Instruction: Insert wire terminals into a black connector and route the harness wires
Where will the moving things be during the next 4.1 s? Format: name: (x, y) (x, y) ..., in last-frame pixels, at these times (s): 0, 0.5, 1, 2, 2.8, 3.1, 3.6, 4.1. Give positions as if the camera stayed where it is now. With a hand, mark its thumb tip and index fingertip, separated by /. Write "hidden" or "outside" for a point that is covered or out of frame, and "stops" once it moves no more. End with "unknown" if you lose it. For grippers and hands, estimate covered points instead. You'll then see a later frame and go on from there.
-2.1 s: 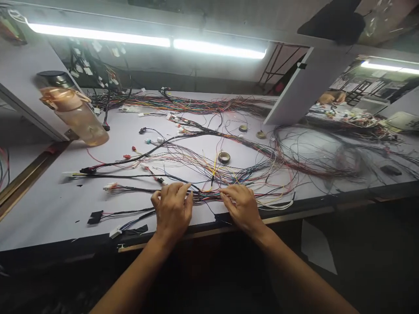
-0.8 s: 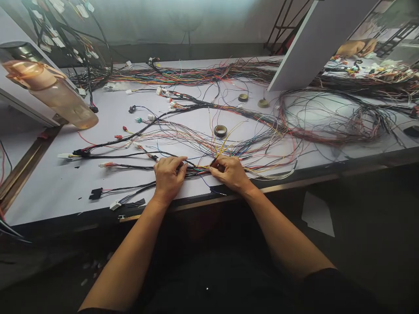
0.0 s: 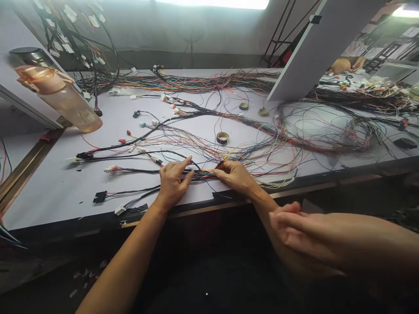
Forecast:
left hand: (192, 172)/(192, 158) (190, 171)/(192, 159) (171, 178)/(175, 168) (167, 195)/(173, 181) (181, 196)/(186, 182) stops

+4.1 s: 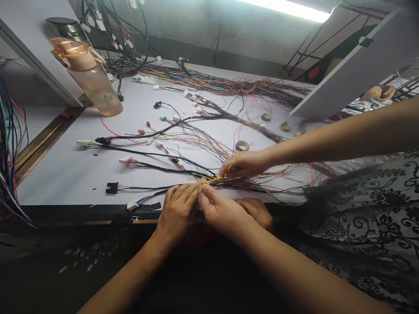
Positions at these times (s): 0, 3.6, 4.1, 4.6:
left hand: (197, 202)/(204, 188) (190, 206)/(198, 198) (153, 246)/(154, 251) (173, 254)/(177, 256)

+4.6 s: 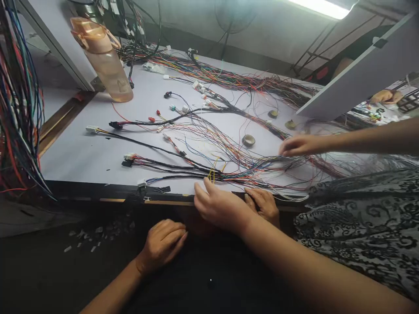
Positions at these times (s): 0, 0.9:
left hand: (180, 233)/(184, 234) (188, 174)/(194, 168)
right hand: (210, 191)/(209, 197) (227, 191)/(214, 185)

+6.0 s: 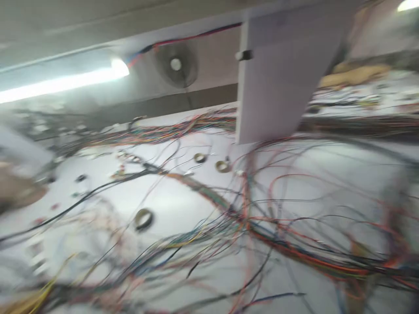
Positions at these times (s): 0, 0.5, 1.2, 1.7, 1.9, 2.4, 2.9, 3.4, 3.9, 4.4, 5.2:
multicolored wire harness with black-taped branches: hidden (65, 301) outside outside outside outside outside outside outside outside outside
utility knife: hidden (144, 299) (44, 275) outside outside hidden hidden hidden hidden hidden hidden

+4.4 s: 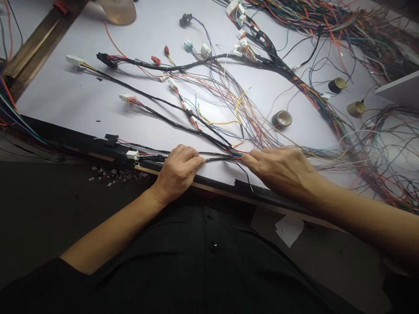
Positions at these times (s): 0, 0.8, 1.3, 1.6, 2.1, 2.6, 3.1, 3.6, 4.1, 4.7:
multicolored wire harness with black-taped branches: (233, 155) (229, 153) (229, 153) (229, 154) (230, 153) (229, 153) (230, 154) (233, 154) (236, 155) (241, 156)
left hand: (201, 163)/(205, 163) (203, 164)/(208, 162) (202, 163)/(208, 163) (201, 164)/(208, 162) (202, 164)/(208, 162) (202, 164)/(208, 162) (202, 164)/(208, 161) (202, 164)/(209, 162) (203, 155)/(210, 148) (217, 162)/(218, 160)
right hand: (259, 158)/(250, 164) (246, 153)/(242, 159) (246, 153)/(243, 159) (247, 155)/(241, 161) (249, 150)/(243, 155) (246, 155)/(241, 161) (250, 157)/(243, 164) (261, 159)/(256, 165) (270, 175)/(263, 168) (263, 179)/(262, 168)

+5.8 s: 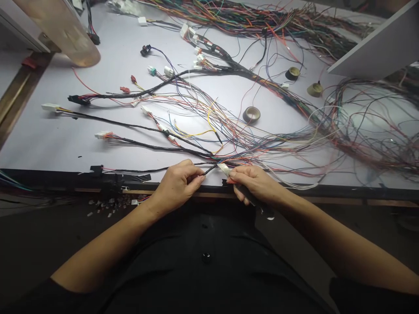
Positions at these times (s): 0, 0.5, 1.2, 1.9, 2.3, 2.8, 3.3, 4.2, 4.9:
multicolored wire harness with black-taped branches: (219, 160) (219, 160) (220, 160) (216, 162) (210, 162) (208, 162) (208, 162) (215, 163) (220, 162)
utility knife: (245, 190) (244, 190) (239, 162) hidden hidden hidden hidden hidden (252, 175)
left hand: (203, 177)/(206, 180) (203, 177)/(204, 179) (198, 176)/(200, 165) (182, 180)/(194, 177) (183, 180)/(194, 179) (185, 181)/(194, 179) (184, 181)/(194, 179) (183, 181)/(194, 179) (212, 172)/(212, 170)
right hand: (227, 173)/(233, 185) (226, 175)/(231, 187) (242, 166)/(245, 168) (232, 163)/(228, 167) (226, 163)/(224, 168) (224, 161)/(223, 167) (222, 160)/(224, 166) (240, 160)/(236, 166) (256, 176)/(253, 173)

